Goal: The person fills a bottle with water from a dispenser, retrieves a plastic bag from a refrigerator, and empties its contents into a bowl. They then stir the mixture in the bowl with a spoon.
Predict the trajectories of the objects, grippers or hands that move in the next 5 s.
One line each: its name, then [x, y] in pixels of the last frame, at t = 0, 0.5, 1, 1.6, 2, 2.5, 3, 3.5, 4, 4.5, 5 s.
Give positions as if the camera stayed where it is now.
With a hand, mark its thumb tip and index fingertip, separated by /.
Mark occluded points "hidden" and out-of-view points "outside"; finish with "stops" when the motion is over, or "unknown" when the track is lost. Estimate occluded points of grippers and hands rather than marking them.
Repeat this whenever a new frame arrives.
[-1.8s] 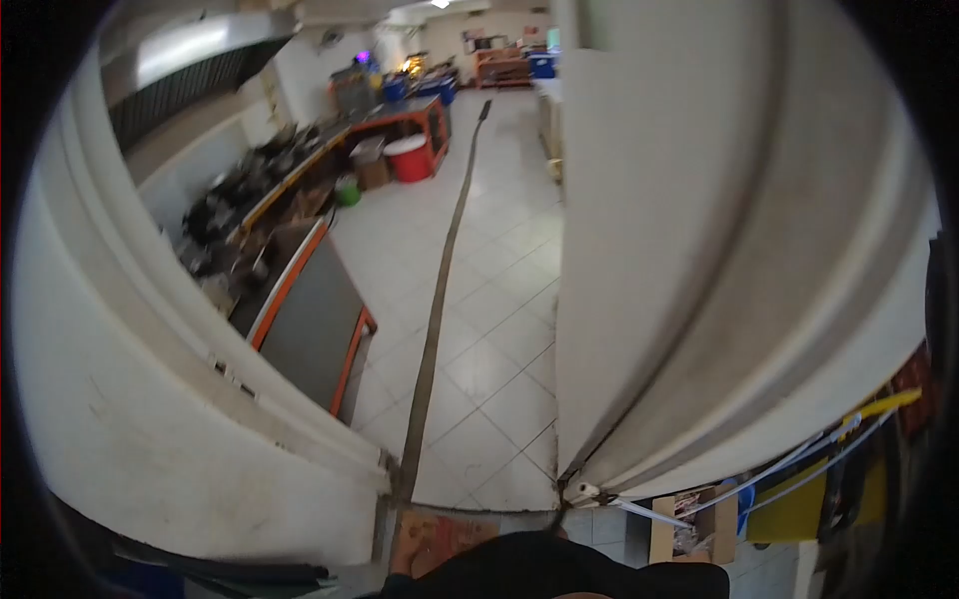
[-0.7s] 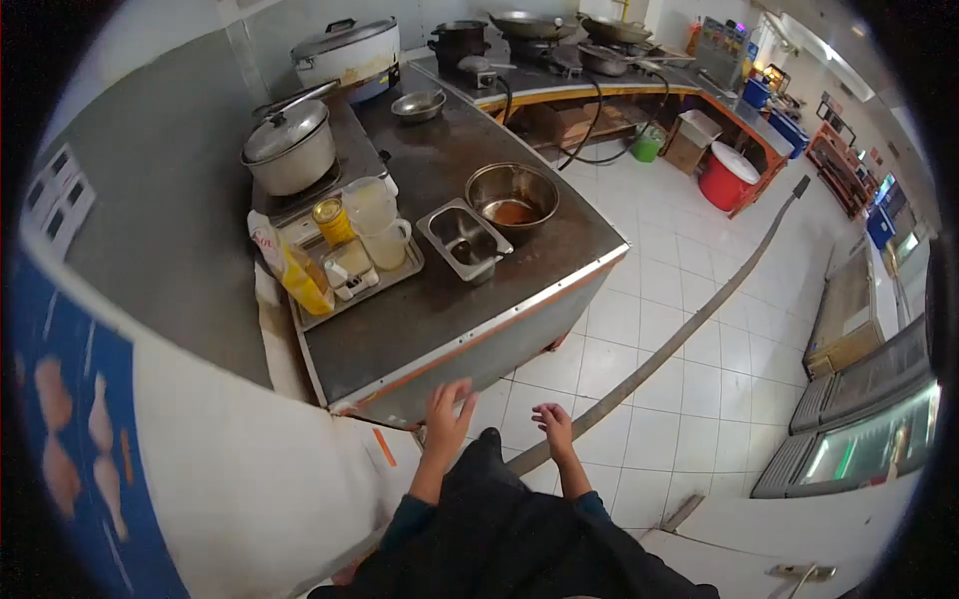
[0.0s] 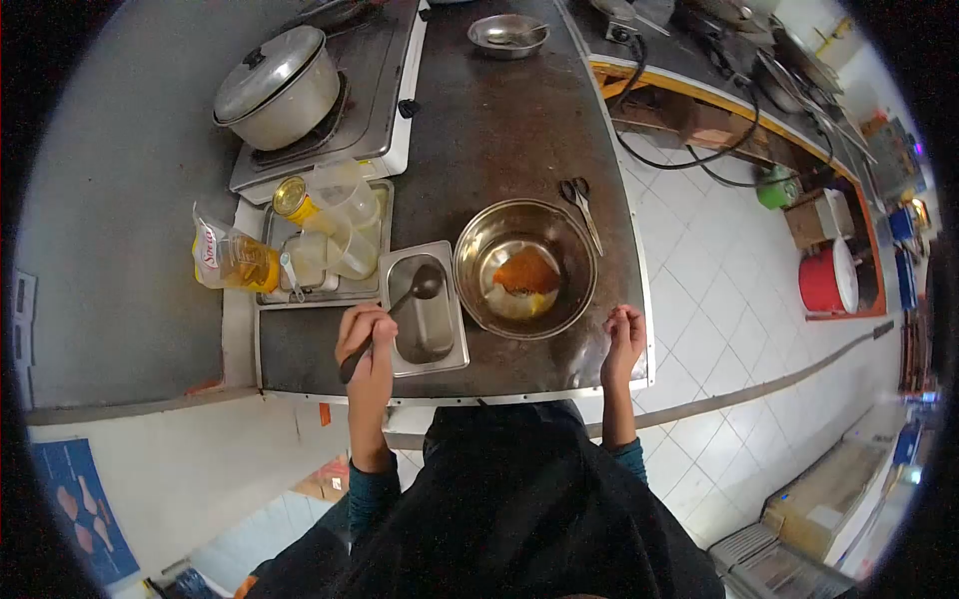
dark long-handled spoon: [391, 314] [517, 307] [531, 292] [528, 298] [510, 302] [526, 313] [533, 310] [517, 284] [515, 304] [511, 305] [526, 293]
left hand: [397, 319]/[394, 318] [527, 311]/[526, 301] [539, 306]/[541, 296] [532, 304]/[533, 295] [524, 310]/[527, 299] [532, 319]/[538, 309] [535, 321]/[544, 307] [528, 300]/[531, 294] [530, 314]/[533, 307] [530, 309]/[534, 300] [541, 299]/[530, 301]
right hand: [620, 312]/[617, 309] [589, 281]/[597, 263] [586, 286]/[596, 265] [587, 294]/[597, 269] [586, 299]/[598, 272] [586, 300]/[598, 272] [586, 300]/[597, 272] [585, 299]/[597, 271] [585, 301]/[597, 273] [585, 307]/[598, 275] [593, 301]/[606, 270]

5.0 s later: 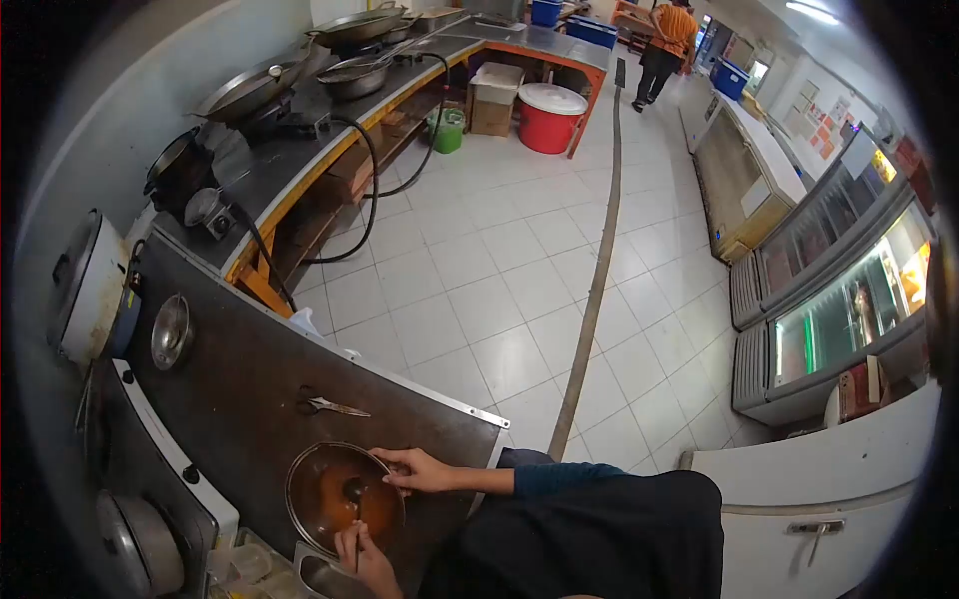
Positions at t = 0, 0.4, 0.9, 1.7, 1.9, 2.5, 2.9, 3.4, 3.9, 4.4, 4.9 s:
dark long-handled spoon: [357, 521] [359, 524] [374, 540] [342, 522] [355, 538] [368, 540] [367, 535] [348, 529] [354, 524] [358, 533] [348, 536]
left hand: [358, 528]/[359, 531] [366, 535]/[362, 533] [372, 542]/[373, 543] [362, 530]/[358, 523] [365, 539]/[361, 532] [377, 541]/[371, 537] [374, 536]/[368, 529] [363, 530]/[354, 525] [364, 528]/[358, 525] [368, 533]/[362, 528] [363, 537]/[358, 533]

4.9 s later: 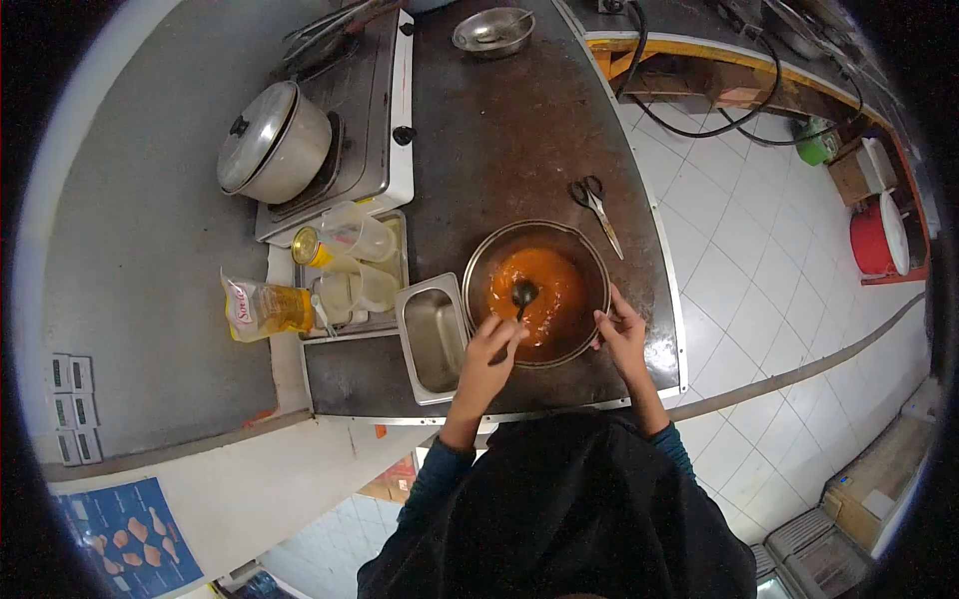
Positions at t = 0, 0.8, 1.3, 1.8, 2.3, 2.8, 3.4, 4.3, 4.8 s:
dark long-handled spoon: [514, 323] [513, 333] [534, 343] [553, 339] [530, 331] [525, 363] [504, 339] [515, 334] [547, 310]
large steel mixing bowl: [535, 292] [534, 296] [544, 301] [560, 303] [556, 306] stops
left hand: [524, 338]/[525, 331] [526, 342]/[526, 334] [536, 358]/[545, 347] [548, 357]/[554, 348] [532, 355]/[540, 345] [535, 377]/[536, 367] [515, 348]/[516, 343] [528, 335]/[525, 332] [554, 310]/[552, 310]
right hand: [596, 313]/[606, 284] [594, 267]/[593, 252] [609, 274]/[607, 256] [628, 285]/[628, 267] [625, 289]/[626, 268] stops

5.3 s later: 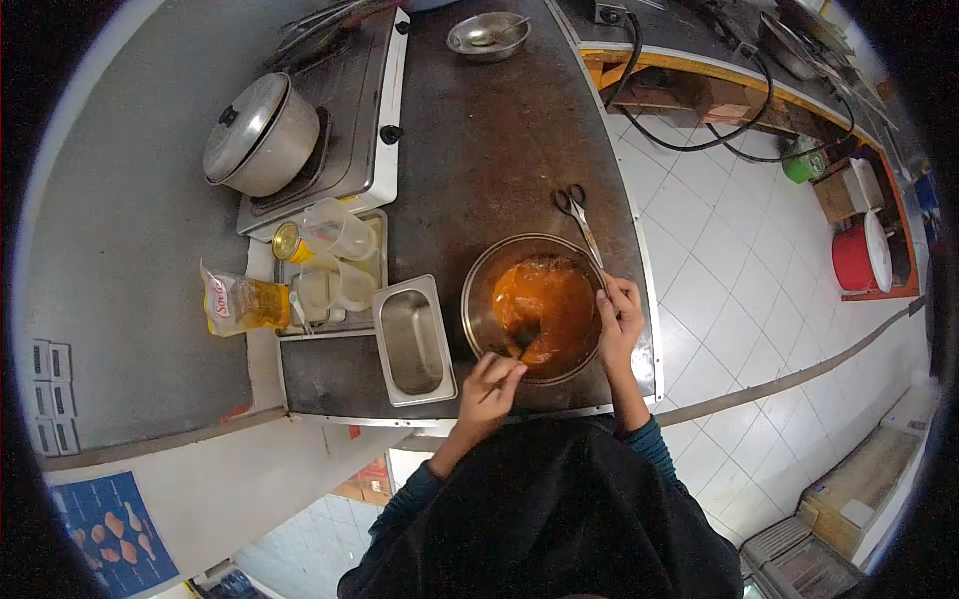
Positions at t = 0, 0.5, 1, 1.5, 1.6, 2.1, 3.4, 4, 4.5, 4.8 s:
dark long-handled spoon: [509, 364] [514, 299] [542, 360] [486, 340] [498, 354] [515, 358] [516, 314] [528, 356] [482, 326] [542, 319]
left hand: [521, 366]/[519, 364] [526, 307]/[524, 305] [549, 360]/[547, 356] [496, 338]/[493, 340] [508, 352]/[505, 353] [512, 361]/[509, 361] [519, 314]/[521, 314] [535, 353]/[534, 358] [496, 322]/[492, 324] [555, 332]/[556, 324]

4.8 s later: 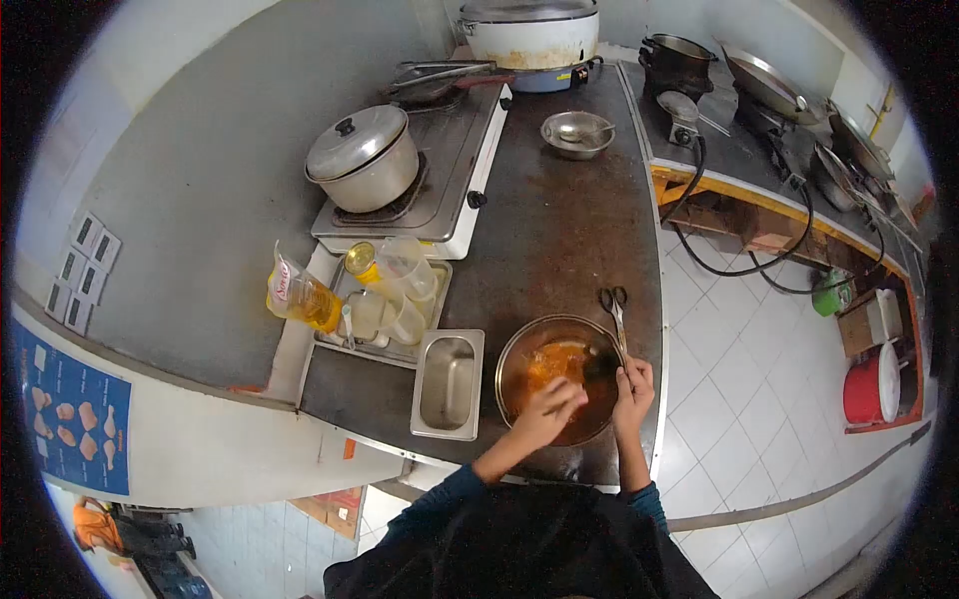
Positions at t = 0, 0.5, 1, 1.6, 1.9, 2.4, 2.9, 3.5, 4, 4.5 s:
dark long-handled spoon: [571, 388] [539, 378] [517, 381] [547, 425] [552, 402] [552, 410] [561, 423] [550, 397] [555, 407] [512, 401]
left hand: [579, 401]/[581, 396] [550, 389]/[548, 386] [529, 385]/[525, 386] [554, 431]/[551, 430] [554, 403]/[549, 406] [555, 411]/[552, 414] [561, 435]/[562, 430] [552, 391]/[549, 396] [561, 404]/[559, 408] [521, 399]/[519, 403]

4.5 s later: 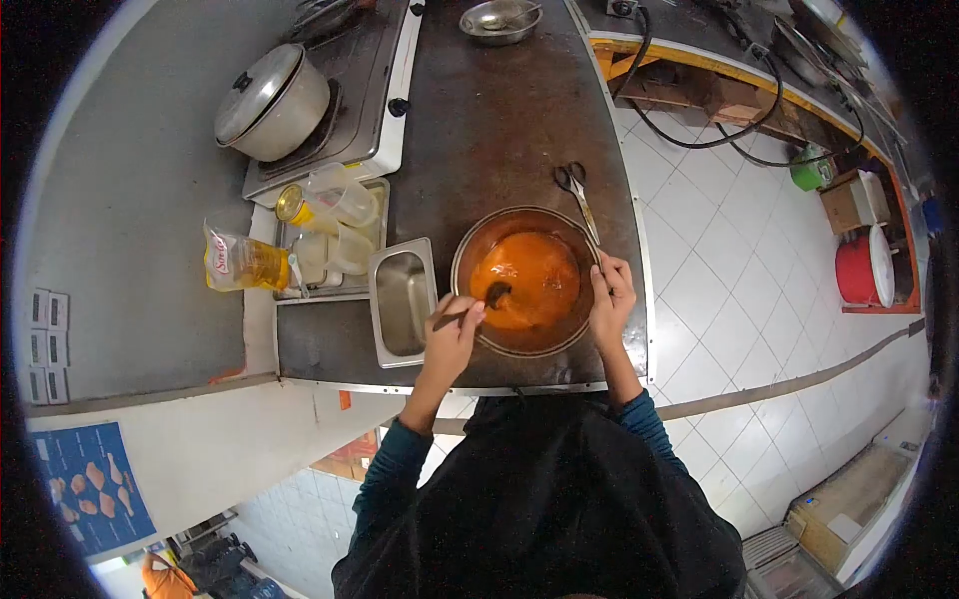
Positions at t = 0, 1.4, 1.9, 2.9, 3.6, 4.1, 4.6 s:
dark long-handled spoon: [470, 308] [487, 313] [528, 313] [482, 298] [517, 245] [513, 305] [498, 252]
large steel mixing bowl: [526, 280] [531, 272] [532, 269] [538, 262] stops
left hand: [480, 304]/[479, 308] [486, 308]/[493, 312] [537, 316]/[536, 313] [491, 291]/[492, 296] [525, 235]/[530, 240] [523, 293]/[524, 302] [506, 249]/[508, 253]
right hand: [596, 267]/[599, 253] [600, 263]/[601, 248] [601, 264]/[604, 246] [608, 265]/[613, 248] stops

